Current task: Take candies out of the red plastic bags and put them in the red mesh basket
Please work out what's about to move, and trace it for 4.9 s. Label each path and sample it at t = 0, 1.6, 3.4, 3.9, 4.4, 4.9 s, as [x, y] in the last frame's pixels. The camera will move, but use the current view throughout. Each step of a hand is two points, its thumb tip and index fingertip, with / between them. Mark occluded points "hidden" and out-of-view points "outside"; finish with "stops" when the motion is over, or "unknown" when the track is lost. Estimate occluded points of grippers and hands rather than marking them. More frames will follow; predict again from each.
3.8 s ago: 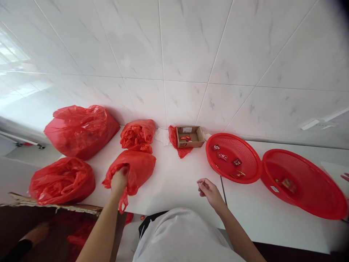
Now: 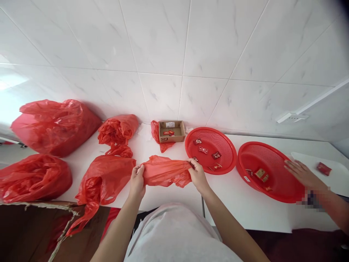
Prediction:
small red plastic bag: [166, 172] [173, 169] [176, 181] [174, 177] [169, 172] [169, 166]
small dark red wrapped candy: [217, 167] hidden [201, 160] [172, 172] [163, 175] [163, 175]
left hand: [143, 164]/[141, 167] [147, 169]/[134, 154] [153, 174]/[155, 174] [155, 170]/[157, 169] [152, 173]/[153, 170] [151, 163]/[152, 162]
right hand: [187, 165]/[183, 164] [209, 156]/[203, 150] [198, 157]/[199, 157] [170, 176]/[170, 172] [190, 150]/[187, 150] [201, 154]/[206, 149]

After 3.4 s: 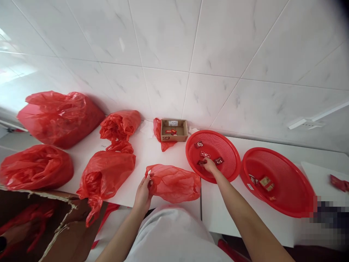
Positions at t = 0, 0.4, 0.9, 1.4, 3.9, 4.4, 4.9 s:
small red plastic bag: [174, 183] [173, 179] [168, 173] [169, 167] [159, 177] [162, 171] [164, 168]
red candy packet: [205, 154] [205, 154] [205, 154] [205, 154] [159, 173] stops
small dark red wrapped candy: [202, 162] [171, 173] [162, 174] [162, 174] hidden hidden hidden
left hand: [152, 174]/[154, 174] [154, 171]/[156, 169] [151, 173]/[152, 170] [151, 163]/[152, 161] [139, 178]/[141, 166] [146, 168]/[147, 158] [149, 164]/[149, 158]
right hand: [200, 160]/[201, 159] [169, 177]/[170, 173] [192, 152]/[189, 151] [203, 156]/[209, 151] [178, 177]/[180, 174] [199, 149]/[198, 149] [195, 147]/[195, 146]

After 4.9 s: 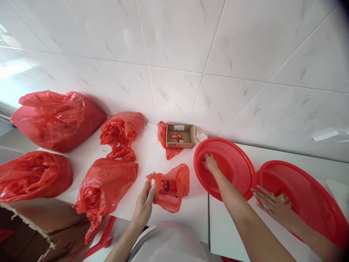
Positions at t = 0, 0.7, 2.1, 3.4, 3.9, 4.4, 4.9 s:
small red plastic bag: [171, 188] [167, 195] [150, 199] [160, 185] [150, 176] [159, 176] [121, 260]
left hand: [154, 185]/[153, 174] [146, 193]/[151, 189] [168, 185]/[172, 167] [150, 155]/[165, 145] [147, 161]/[157, 152] [131, 177]/[140, 177] [115, 214]/[124, 225]
right hand: [204, 158]/[204, 157] [188, 198]/[189, 191] [158, 177]/[159, 173] [159, 162]/[159, 162] [173, 153]/[175, 160] [196, 152]/[196, 159] [111, 205]/[116, 209]

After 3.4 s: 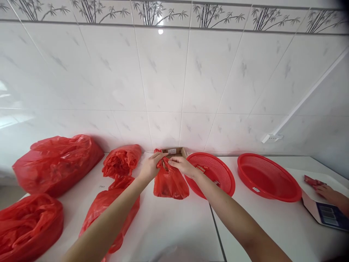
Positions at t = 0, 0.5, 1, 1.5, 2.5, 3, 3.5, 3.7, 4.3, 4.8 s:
small red plastic bag: [170, 182] [161, 179] [167, 181] [155, 228] hidden hidden hidden hidden hidden hidden
left hand: [159, 163]/[169, 154] [158, 167]/[163, 161] [148, 182]/[153, 184] [144, 202]/[149, 216] outside unknown
right hand: [168, 162]/[167, 164] [175, 158]/[177, 164] [189, 158]/[191, 164] [146, 186]/[146, 193] [178, 192]/[180, 197] [174, 198]/[176, 203] [174, 202]/[176, 208] [175, 206]/[177, 211] [181, 208]/[182, 213] [181, 208]/[183, 213]

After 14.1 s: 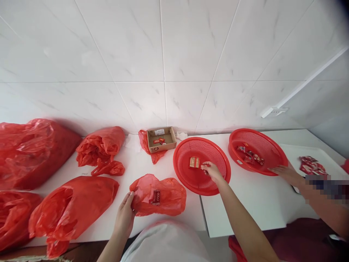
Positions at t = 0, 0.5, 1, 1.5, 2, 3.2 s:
small red plastic bag: [159, 196] [156, 196] [155, 197] [155, 198] [151, 204] [132, 222]
yellow and red candy packet: [194, 162] [194, 162] [194, 162] [194, 166] [157, 203] hidden
small red wrapped candy: [205, 171] [159, 194] hidden hidden hidden hidden
left hand: [135, 192]/[137, 191] [135, 194]/[136, 192] [130, 197]/[132, 195] [134, 197]/[134, 193] [132, 201]/[134, 196] [111, 201]/[110, 204]
right hand: [201, 166]/[203, 164] [159, 195]/[154, 189] [188, 167]/[189, 157] [196, 161]/[197, 156] [167, 191]/[157, 186] [160, 187]/[163, 188]

